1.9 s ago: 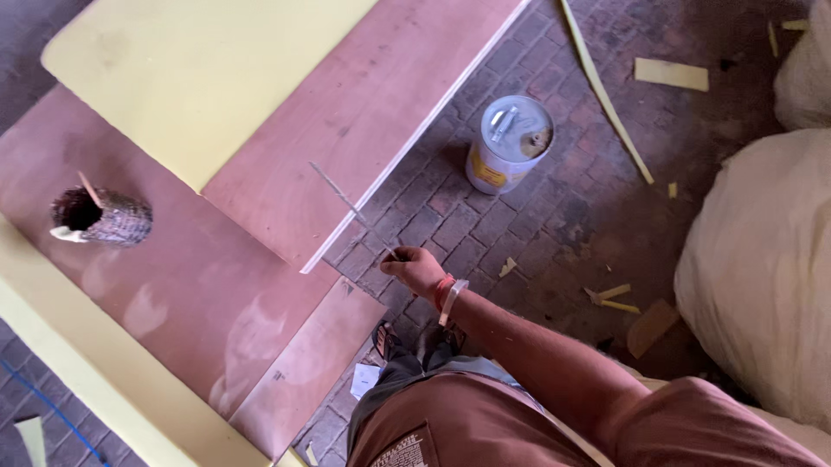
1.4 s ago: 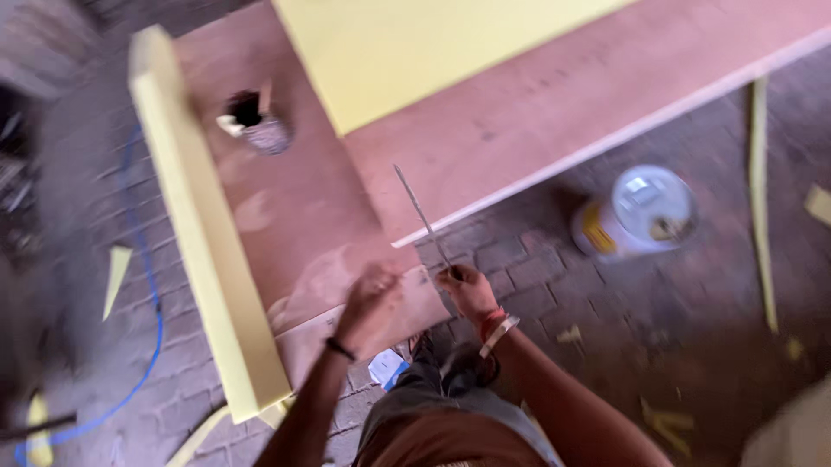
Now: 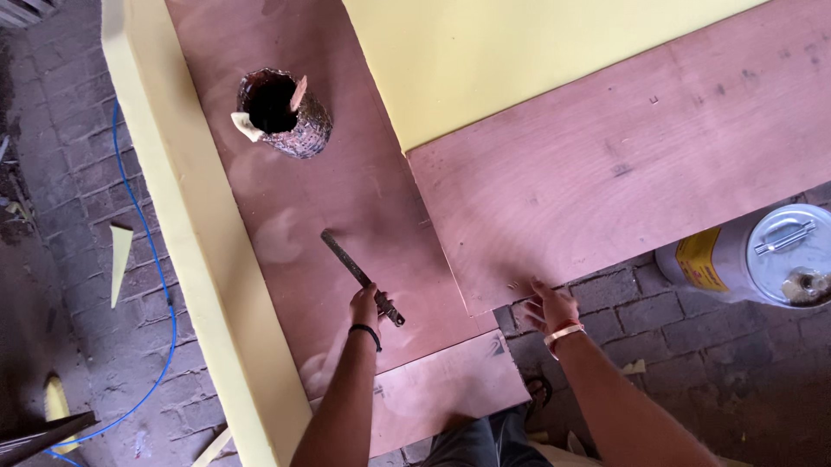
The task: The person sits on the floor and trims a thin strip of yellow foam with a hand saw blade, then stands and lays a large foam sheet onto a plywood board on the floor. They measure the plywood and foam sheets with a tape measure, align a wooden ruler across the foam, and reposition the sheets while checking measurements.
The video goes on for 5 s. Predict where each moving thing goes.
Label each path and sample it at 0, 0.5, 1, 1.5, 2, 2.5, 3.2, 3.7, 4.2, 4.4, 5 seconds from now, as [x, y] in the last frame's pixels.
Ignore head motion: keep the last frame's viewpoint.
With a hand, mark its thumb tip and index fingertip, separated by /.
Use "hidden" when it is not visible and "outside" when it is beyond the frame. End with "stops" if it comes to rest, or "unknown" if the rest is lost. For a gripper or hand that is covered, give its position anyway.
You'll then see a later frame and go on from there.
plywood panel padded with yellow foam: [571, 104] [594, 76] [630, 114] [693, 198] [685, 209] [647, 214] [744, 208] [585, 38] stops
left hand: [376, 275]/[380, 278] [411, 300]/[401, 288] [459, 314]/[458, 305] [527, 365]/[524, 356] [536, 392]/[533, 384] [552, 383]/[548, 376] [584, 407]/[577, 404] [722, 388]/[712, 383] outside outside outside
right hand: [530, 274]/[533, 282] [529, 262]/[516, 268] [602, 326]/[585, 339] [753, 420]/[701, 416] [739, 415]/[693, 415] [724, 410]/[687, 401] [702, 427]/[690, 428] outside outside outside outside

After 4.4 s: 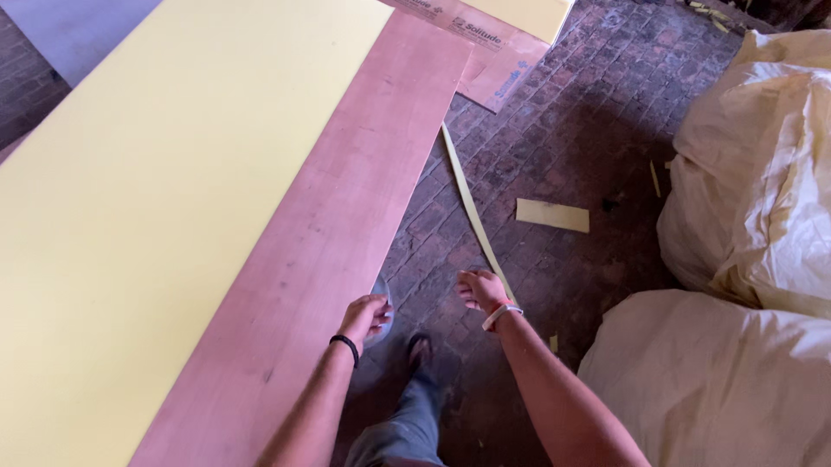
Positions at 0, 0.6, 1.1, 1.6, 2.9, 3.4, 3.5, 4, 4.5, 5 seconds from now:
plywood panel padded with yellow foam: [221, 227] [221, 227] [221, 227] [311, 71] [329, 87] [365, 114] [373, 121] [391, 149] [398, 135] [397, 140]
left hand: [387, 297]/[392, 297] [469, 143]/[471, 147] [462, 86]/[462, 93] [446, 73]/[446, 80] [458, 102]/[465, 119] [502, 146]/[500, 157] [512, 156]/[513, 168] [523, 191]/[517, 199] [519, 203]/[524, 215] [518, 211]/[529, 221]
right hand: [463, 269]/[460, 274] [536, 132]/[535, 139] [497, 48]/[498, 59] [439, 31]/[443, 40] [419, 49]/[416, 60] [466, 76]/[466, 98] [476, 85]/[476, 110] [496, 126]/[502, 132] [393, 29]/[388, 50] [385, 30]/[376, 52]

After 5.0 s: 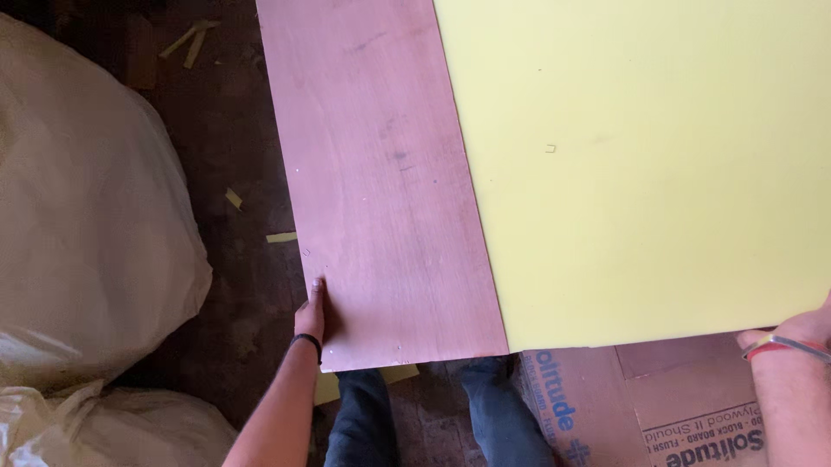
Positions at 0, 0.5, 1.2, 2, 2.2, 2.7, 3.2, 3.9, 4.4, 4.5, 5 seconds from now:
plywood panel padded with yellow foam: [545, 156] [541, 155] [592, 117] outside outside hidden hidden hidden hidden hidden outside
left hand: [320, 273]/[317, 298] [324, 275]/[324, 298] [506, 318]/[467, 295] [443, 327]/[348, 213] [339, 435]/[273, 281] outside/[152, 323] unknown
right hand: outside/[793, 249] outside/[807, 266] outside/[824, 274] [395, 237]/[433, 163] [406, 261]/[433, 138] [360, 427]/[426, 134] unknown

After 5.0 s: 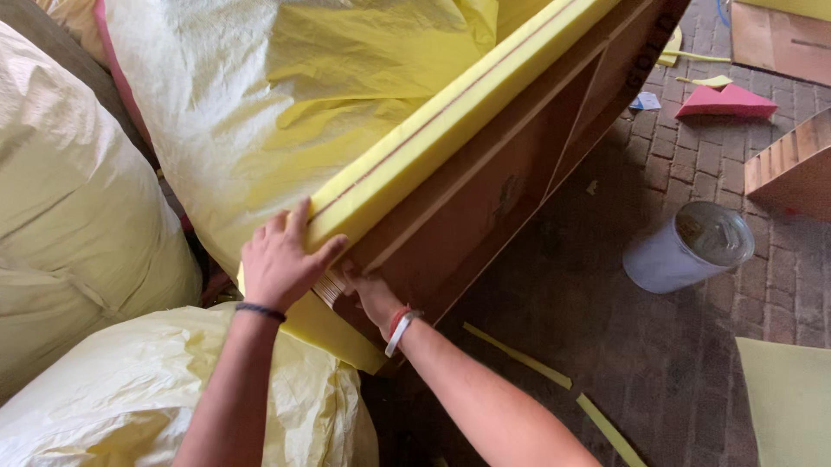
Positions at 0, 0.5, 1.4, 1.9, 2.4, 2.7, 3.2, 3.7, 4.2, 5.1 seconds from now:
plywood panel padded with yellow foam: [480, 175] [427, 179] [410, 167] stops
left hand: [329, 240]/[296, 202] [264, 187]/[228, 169] outside outside outside outside unknown
right hand: [353, 265]/[346, 275] [490, 307]/[484, 313] outside outside outside outside unknown

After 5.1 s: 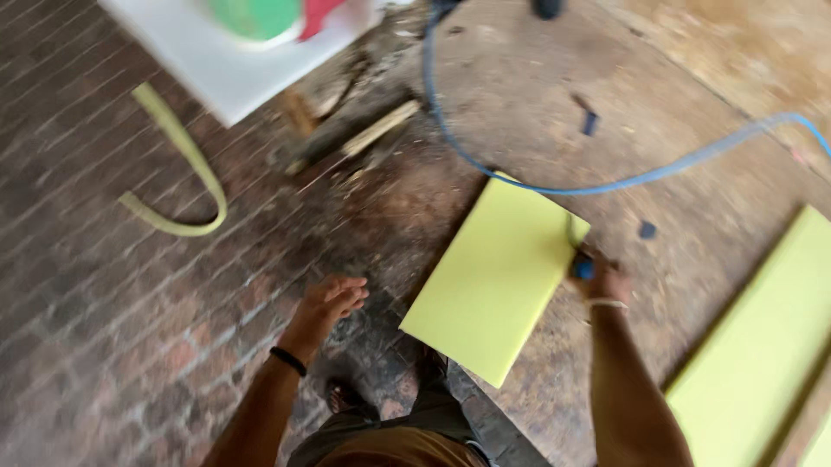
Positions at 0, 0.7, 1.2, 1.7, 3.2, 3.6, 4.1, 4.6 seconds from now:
blue tape measure: [583, 267] outside outside outside hidden hidden hidden hidden
left hand: [351, 289]/[358, 281] outside outside outside outside outside unknown
right hand: [569, 276]/[590, 254] outside outside outside outside outside unknown

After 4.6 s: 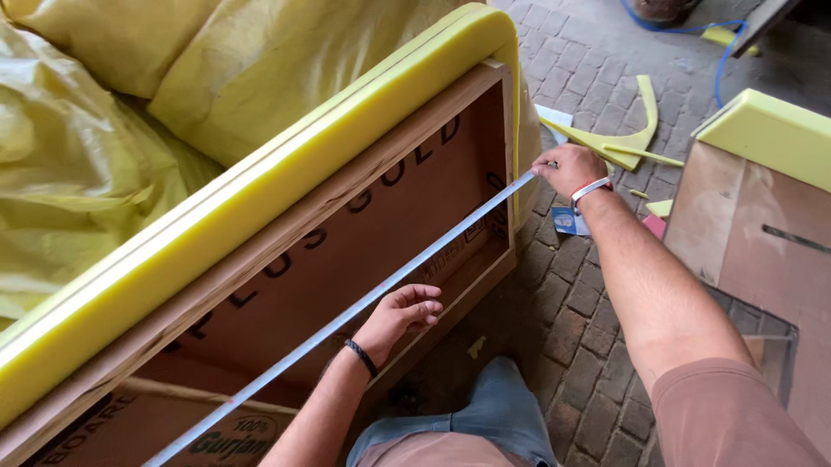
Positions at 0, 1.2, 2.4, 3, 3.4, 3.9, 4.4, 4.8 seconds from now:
blue tape measure: [553, 169] [490, 186] outside outside outside outside outside outside
left hand: [431, 304]/[436, 295] [439, 257]/[441, 255] outside outside outside outside outside outside
right hand: [530, 169]/[534, 164] [482, 196]/[476, 193] outside outside outside outside outside outside

